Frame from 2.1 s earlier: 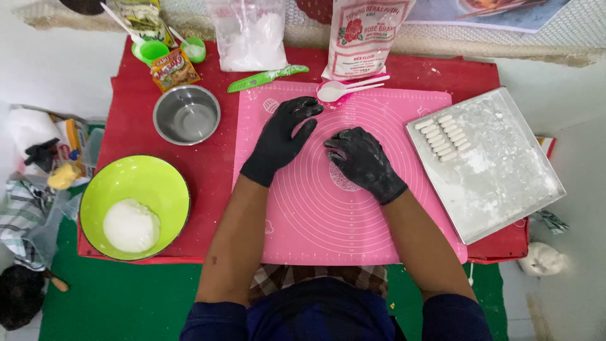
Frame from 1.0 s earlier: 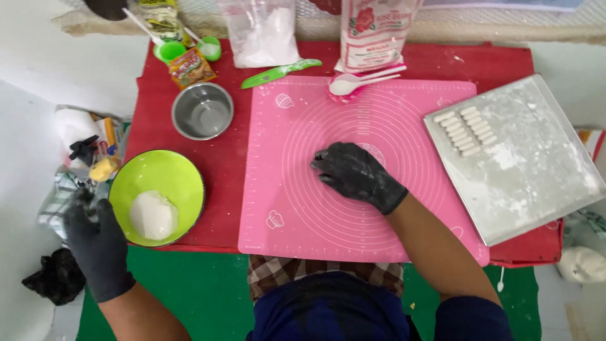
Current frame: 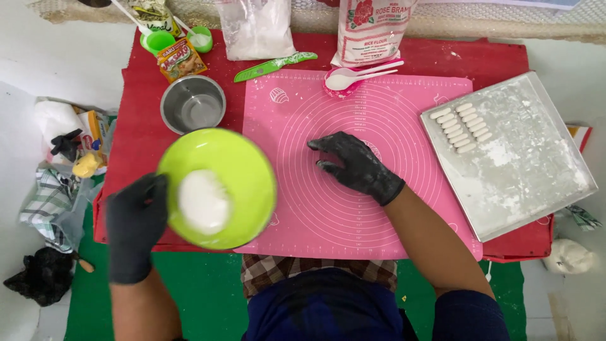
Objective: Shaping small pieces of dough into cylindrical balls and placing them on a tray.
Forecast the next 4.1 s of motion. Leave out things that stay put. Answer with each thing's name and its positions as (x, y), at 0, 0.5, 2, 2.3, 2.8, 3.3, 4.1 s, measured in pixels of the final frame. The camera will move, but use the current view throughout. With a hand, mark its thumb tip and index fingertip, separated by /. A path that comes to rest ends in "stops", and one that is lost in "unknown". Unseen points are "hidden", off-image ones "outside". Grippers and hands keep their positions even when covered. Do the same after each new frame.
lime green bowl: (216, 189) (329, 144) stops
large lump of white dough: (204, 202) (306, 148) stops
left hand: (164, 182)/(163, 180) (289, 115)/(290, 111) (300, 117)/(300, 114) stops
right hand: (318, 164)/(311, 145) (369, 121)/(368, 104) (307, 179)/(300, 137) (315, 173)/(306, 138) (316, 166)/(308, 148) (314, 167)/(307, 141) (317, 160)/(309, 139)

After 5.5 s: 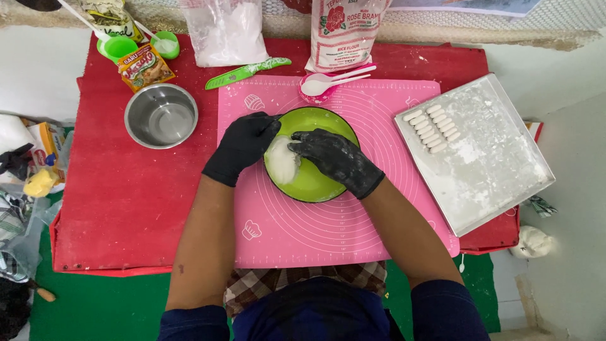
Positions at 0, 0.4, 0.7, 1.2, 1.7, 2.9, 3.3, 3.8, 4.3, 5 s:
left hand: (280, 125)/(279, 120) (280, 125)/(279, 123) (280, 125)/(279, 125) (279, 124)/(278, 124) (279, 127)/(279, 124) (279, 125)/(278, 120) (301, 150)/(297, 128) (302, 154)/(297, 138) (304, 142)/(300, 130) (312, 150)/(303, 132)
right hand: (302, 158)/(290, 149) (303, 160)/(290, 147) (300, 157)/(293, 135) (304, 153)/(293, 138) (302, 156)/(292, 141) (301, 156)/(295, 143) (305, 153)/(300, 138) (303, 152)/(302, 137) (313, 148)/(313, 119) (307, 149)/(309, 134)

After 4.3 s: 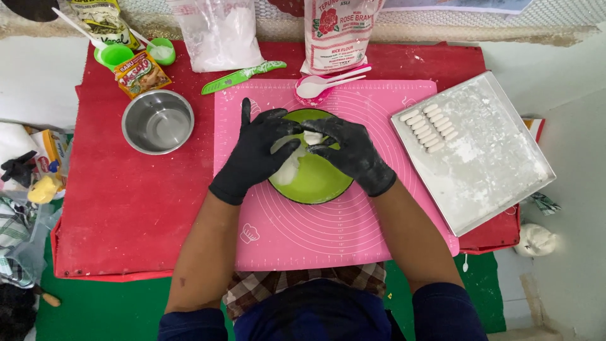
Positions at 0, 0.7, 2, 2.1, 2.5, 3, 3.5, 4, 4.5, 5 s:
small piece of white dough: (313, 137) (311, 145) (308, 143) (311, 146) (310, 148) (317, 157) (320, 152) (321, 160) (323, 168) (326, 155)
right hand: (309, 149)/(308, 120) (303, 151)/(304, 136) (309, 148)/(308, 133) (311, 152)/(308, 139) (315, 155)/(313, 142) (314, 165)/(315, 147) (323, 160)/(321, 146) (322, 152)/(322, 138) (324, 174)/(320, 161) (325, 160)/(320, 144)

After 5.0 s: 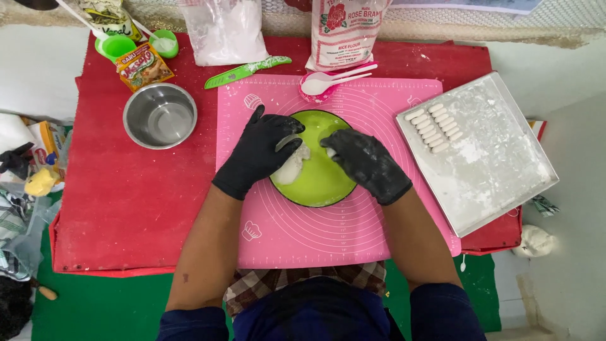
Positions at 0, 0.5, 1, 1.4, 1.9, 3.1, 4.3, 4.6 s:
small piece of white dough: (330, 152) (321, 183) (323, 180) (321, 161) (319, 140) (334, 167) (340, 165) (327, 188)
left hand: (302, 145)/(298, 131) (302, 142)/(299, 128) (301, 142)/(298, 128) (301, 142)/(298, 125) (296, 138)/(296, 119) stops
right hand: (329, 158)/(325, 142) (316, 188)/(314, 165) (322, 176)/(321, 159) (327, 145)/(317, 131) (324, 148)/(323, 133) (331, 171)/(329, 154) (333, 170)/(335, 153) (318, 192)/(315, 175)

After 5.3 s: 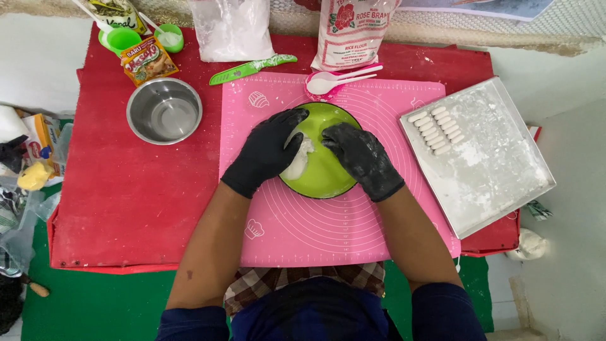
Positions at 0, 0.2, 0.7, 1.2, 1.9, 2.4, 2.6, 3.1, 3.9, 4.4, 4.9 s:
small piece of white dough: (328, 154) (327, 145) (327, 142) (326, 139) (325, 168) (333, 170) (339, 166) (328, 163) (309, 149) (314, 150) (315, 155)
left hand: (299, 137)/(303, 117) (298, 138)/(302, 117) (299, 138)/(303, 117) (298, 138)/(301, 117) (299, 137)/(302, 116) (300, 137)/(301, 116) (300, 137)/(301, 116) (302, 136)/(303, 116) (322, 165)/(319, 148) (326, 160)/(327, 147) (324, 166)/(323, 150)
right hand: (326, 147)/(327, 132) (328, 158)/(325, 136) (322, 145)/(317, 131) (336, 146)/(327, 130) (319, 175)/(322, 157) (327, 174)/(327, 154) (342, 171)/(336, 150) (324, 162)/(315, 153) (313, 156)/(308, 147) (318, 159)/(316, 143) (310, 165)/(312, 146)

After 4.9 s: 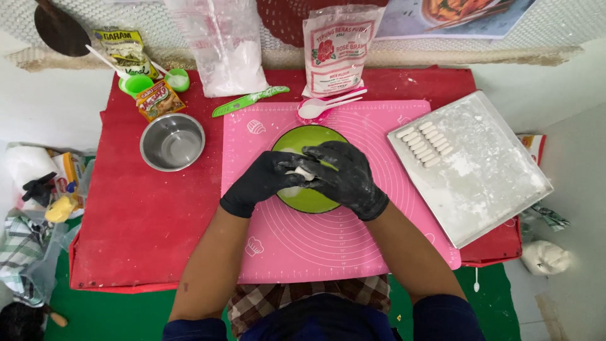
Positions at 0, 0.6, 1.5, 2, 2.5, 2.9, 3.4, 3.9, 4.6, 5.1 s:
small piece of white dough: (305, 172) (295, 167) (327, 167) (346, 150) (364, 134) (345, 143) (294, 164) (303, 165) (309, 166) hidden
left hand: (315, 183)/(313, 168) (313, 176)/(309, 162) (312, 161)/(311, 151) (288, 143)/(298, 130) (286, 141)/(299, 130) (298, 144)/(308, 135) (309, 174)/(306, 163) (313, 175)/(310, 154) (314, 181)/(311, 162) (315, 184)/(312, 164)
right hand: (300, 182)/(300, 165) (306, 181)/(296, 174) (314, 176)/(315, 153) (365, 129)/(365, 171) (373, 118)/(359, 122) (340, 137)/(332, 135) (295, 182)/(293, 156) (305, 166)/(300, 147) (300, 179)/(295, 165) (301, 181)/(296, 170)

